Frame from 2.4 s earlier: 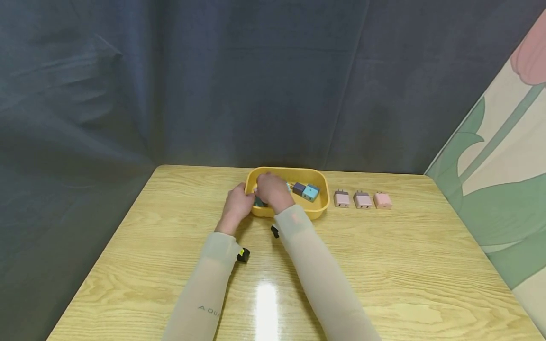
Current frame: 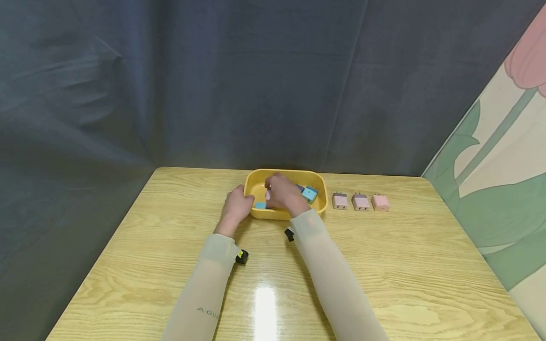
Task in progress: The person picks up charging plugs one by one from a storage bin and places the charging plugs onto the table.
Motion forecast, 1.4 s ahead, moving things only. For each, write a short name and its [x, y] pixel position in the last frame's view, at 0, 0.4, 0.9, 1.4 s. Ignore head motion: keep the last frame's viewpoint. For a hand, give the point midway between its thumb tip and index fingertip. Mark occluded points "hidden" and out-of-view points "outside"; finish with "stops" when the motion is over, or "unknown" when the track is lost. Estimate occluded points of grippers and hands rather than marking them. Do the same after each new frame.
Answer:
pink charging plug: [269, 195] [273, 194] [284, 192] [286, 191]
right hand: [273, 193] [279, 193] [289, 194] [289, 192]

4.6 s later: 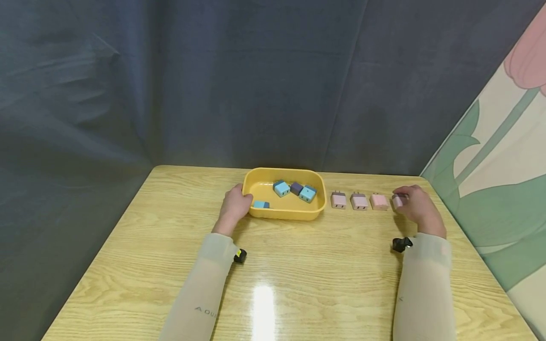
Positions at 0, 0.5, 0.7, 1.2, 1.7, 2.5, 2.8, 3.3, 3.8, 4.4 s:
right hand: [402, 200] [402, 202] [402, 202] [401, 202] [400, 202] [400, 202] [400, 202] [401, 196] [399, 185] [375, 174]

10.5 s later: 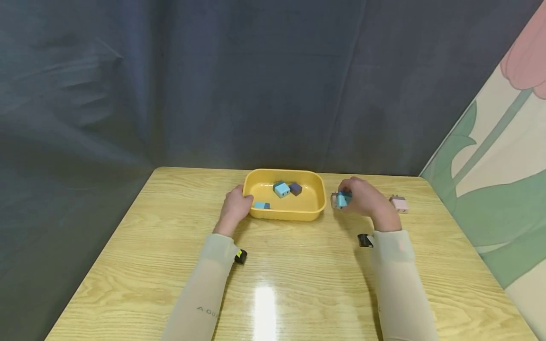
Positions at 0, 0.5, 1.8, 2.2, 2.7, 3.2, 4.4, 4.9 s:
blue charging plug: [342, 200] [342, 212] [338, 219] stops
right hand: [344, 201] [346, 212] [345, 220] [344, 221] [343, 220] [343, 219] [340, 201] [339, 192]

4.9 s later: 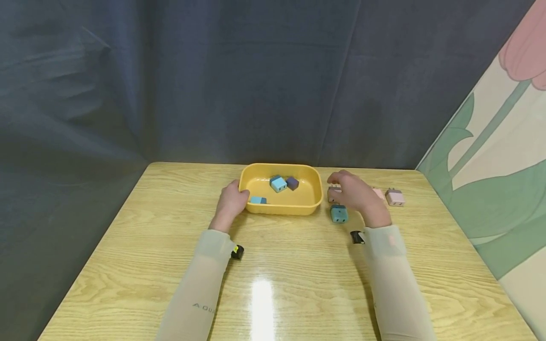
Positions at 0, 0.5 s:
right hand: [336, 186] [325, 186]

